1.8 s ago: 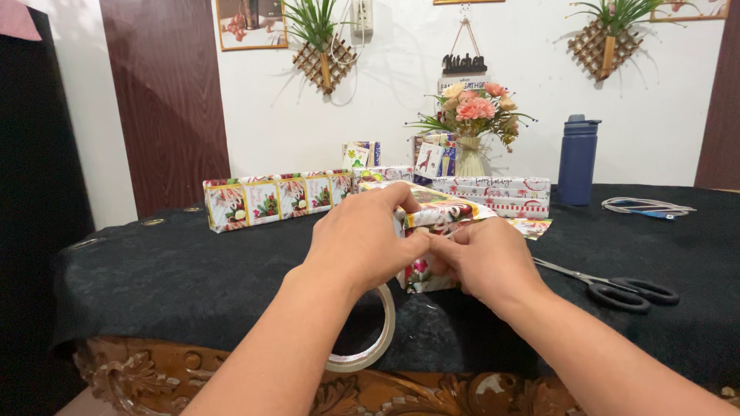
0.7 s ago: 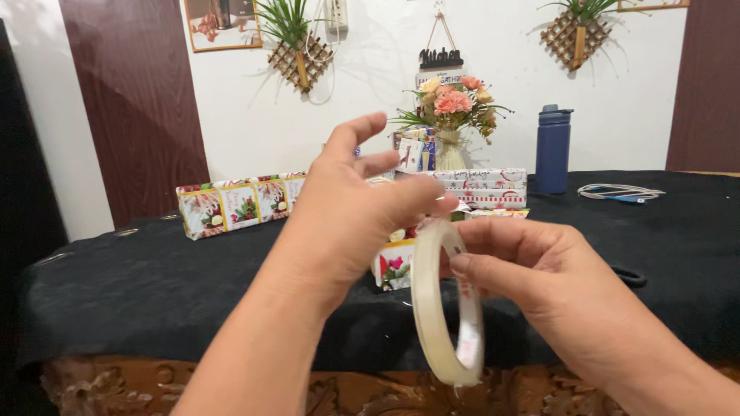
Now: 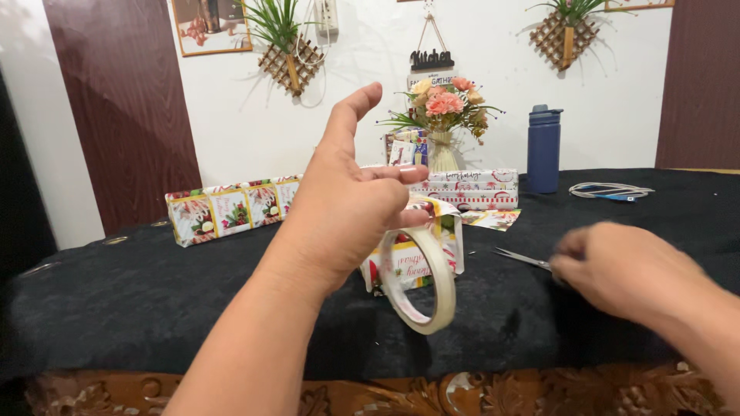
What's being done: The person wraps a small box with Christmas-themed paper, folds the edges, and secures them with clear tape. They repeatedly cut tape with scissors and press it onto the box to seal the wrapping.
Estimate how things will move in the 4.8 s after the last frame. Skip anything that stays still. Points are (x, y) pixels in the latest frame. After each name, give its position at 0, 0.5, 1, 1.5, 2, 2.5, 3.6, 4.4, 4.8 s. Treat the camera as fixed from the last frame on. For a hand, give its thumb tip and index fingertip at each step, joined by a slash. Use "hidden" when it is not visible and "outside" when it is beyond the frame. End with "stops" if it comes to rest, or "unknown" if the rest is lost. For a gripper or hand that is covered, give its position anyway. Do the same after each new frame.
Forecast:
roll of clear tape: (417, 280) (420, 307) (415, 317) (424, 328) (417, 328) (446, 349) (365, 277) (381, 287) (372, 289)
black-handled scissors: (546, 267) (576, 273) (556, 283) (552, 268) (591, 269) (606, 285) stops
small box in Christmas wrapping paper: (412, 245) (412, 245) (412, 245) (412, 245) (412, 245) (412, 245) (421, 240) (428, 249) (427, 250)
left hand: (399, 196)/(377, 91) (420, 223)/(399, 114) (427, 242)/(434, 117) (428, 250)/(439, 122) (424, 247)/(409, 114) (449, 254)/(444, 125) (407, 260)/(405, 213) (437, 237)/(414, 214) (439, 227)/(413, 212)
right hand: (550, 265)/(565, 260) (595, 289)/(612, 276) (580, 309)/(587, 319) (565, 286)/(592, 302) (584, 271)/(636, 288) (487, 168)/(482, 210) (435, 244)/(467, 196) (462, 225)/(487, 185) (453, 231)/(487, 186)

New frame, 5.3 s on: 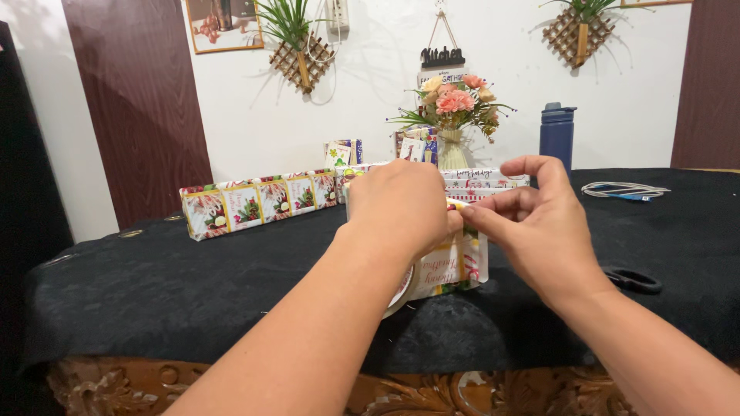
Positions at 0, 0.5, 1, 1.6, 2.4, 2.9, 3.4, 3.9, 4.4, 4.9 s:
roll of clear tape: (390, 284) (389, 285) (390, 286) (394, 287) (397, 285) (397, 286) (396, 285) (392, 284) (386, 286) (322, 286)
small box in Christmas wrapping paper: (441, 245) (440, 245) (439, 247) (438, 247) (437, 248) (438, 249) (437, 246) (439, 245) (437, 246) (414, 241)
left hand: (457, 224)/(425, 205) (442, 226)/(424, 207) (441, 227)/(425, 212) (442, 225)/(426, 214) (441, 235)/(426, 212) (441, 233)/(427, 214) (450, 232)/(427, 213) (448, 239)/(424, 212) (412, 252)/(425, 217) (380, 196)/(361, 185)
right hand: (470, 209)/(502, 173) (471, 199)/(511, 164) (485, 214)/(486, 230) (464, 210)/(478, 228) (470, 207)/(479, 232) (472, 222)/(491, 235) (463, 224)/(483, 241) (462, 239)/(490, 262) (462, 248)/(502, 252) (440, 266)/(472, 226)

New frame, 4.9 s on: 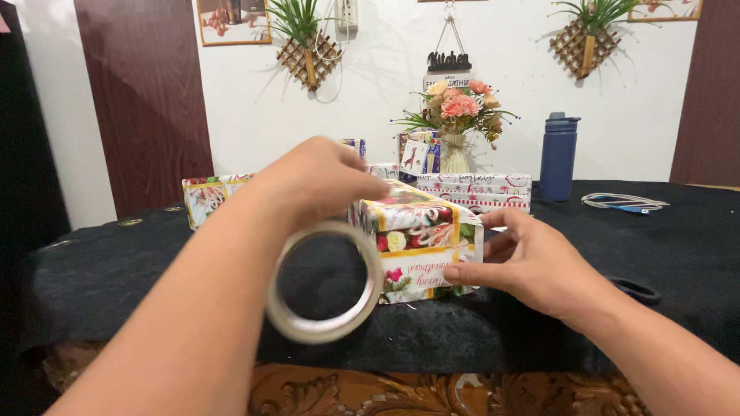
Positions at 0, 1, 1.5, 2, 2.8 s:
roll of clear tape: (325, 282) (343, 301) (445, 295) (465, 320) (528, 339)
left hand: (387, 195)/(367, 183) (359, 116)/(351, 147) (427, 202)/(397, 100) (446, 167)/(447, 98) (418, 124)/(433, 68)
right hand: (443, 268)/(476, 230) (462, 218)/(451, 213) (440, 271)/(429, 264) (485, 221)/(448, 224) (476, 217)/(466, 231)

